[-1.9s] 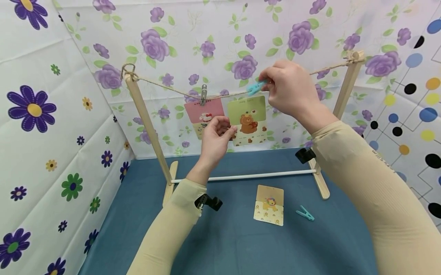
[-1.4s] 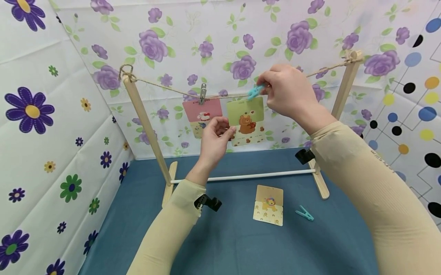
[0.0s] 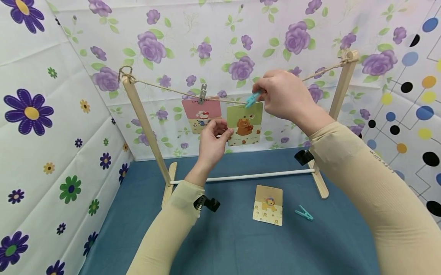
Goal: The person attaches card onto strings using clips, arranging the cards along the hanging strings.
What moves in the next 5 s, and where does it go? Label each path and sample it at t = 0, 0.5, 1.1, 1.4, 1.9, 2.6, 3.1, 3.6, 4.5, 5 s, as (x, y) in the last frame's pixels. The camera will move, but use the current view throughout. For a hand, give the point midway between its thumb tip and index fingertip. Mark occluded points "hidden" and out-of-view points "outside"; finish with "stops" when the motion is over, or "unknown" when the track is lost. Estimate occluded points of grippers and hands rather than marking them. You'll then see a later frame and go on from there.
green bear card: (245, 125) (245, 125) (246, 125) (245, 125) (244, 125) (245, 126) (245, 123) (251, 118) stops
right hand: (256, 96) (256, 98) (256, 100) (255, 100) (254, 102) (250, 99) (251, 93) (255, 93) (261, 97) (264, 102)

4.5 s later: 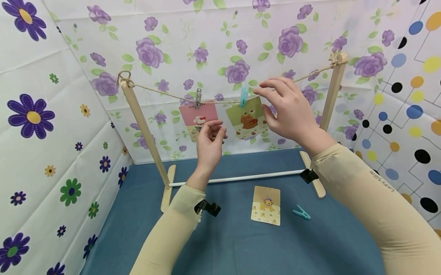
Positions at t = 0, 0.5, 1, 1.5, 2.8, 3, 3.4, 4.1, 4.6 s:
left hand: (221, 126) (222, 129) (223, 134) (223, 136) (230, 149) (231, 150) (233, 154) (239, 167) (252, 182)
right hand: (255, 98) (258, 104) (264, 110) (268, 114) (278, 136) (281, 139) (287, 147) (290, 166) (289, 183)

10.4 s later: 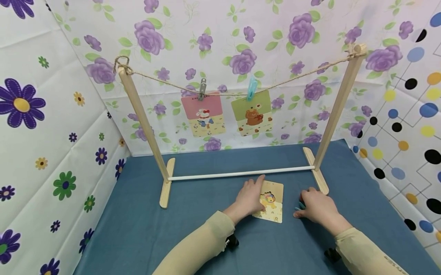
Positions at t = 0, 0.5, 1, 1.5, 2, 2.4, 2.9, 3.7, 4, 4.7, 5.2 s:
turquoise clothespin: (301, 206) (302, 205) (302, 204) (302, 204) (302, 204) (302, 203) (304, 201) (306, 201) (307, 204) (306, 198) (305, 194)
left hand: (261, 190) (260, 190) (259, 189) (255, 187) (253, 186) (252, 187) (253, 187) (255, 190) (256, 190) stops
right hand: (293, 208) (292, 207) (293, 205) (293, 205) (293, 205) (294, 204) (295, 203) (297, 198) (298, 195) (300, 191) (300, 188)

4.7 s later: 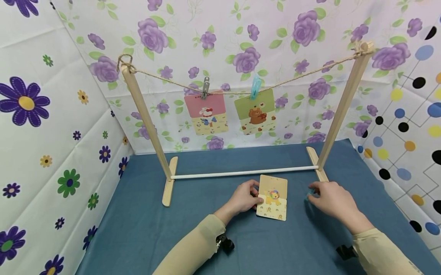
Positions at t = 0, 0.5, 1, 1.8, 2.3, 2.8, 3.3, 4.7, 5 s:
yellow lion card: (272, 198) (273, 197) (274, 195) (278, 194) (281, 193) (281, 190) (281, 188) (298, 165) (297, 161)
turquoise clothespin: (309, 199) (308, 194) (310, 191) (318, 183) (322, 179) (326, 177) (330, 168) (342, 135) (343, 130)
left hand: (259, 192) (260, 192) (260, 193) (265, 192) (266, 192) (267, 190) (266, 188) (280, 167) (280, 163)
right hand: (303, 191) (303, 188) (306, 189) (316, 182) (322, 179) (328, 175) (333, 166) (349, 131) (349, 127)

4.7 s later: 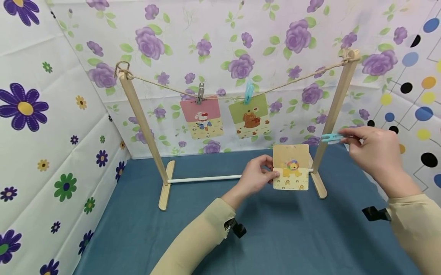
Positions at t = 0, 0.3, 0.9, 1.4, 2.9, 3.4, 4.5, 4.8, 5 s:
yellow lion card: (291, 167) (291, 163) (293, 156) (295, 144) (304, 116) stops
turquoise clothespin: (333, 138) (334, 133) (335, 125) (336, 114) (328, 66) (319, 69) (318, 78) (318, 81) (318, 83)
left hand: (275, 169) (274, 166) (275, 159) (278, 147) (287, 121) stops
right hand: (339, 134) (340, 130) (343, 122) (346, 110) (336, 60) (327, 62) (324, 71) (323, 75) (323, 77)

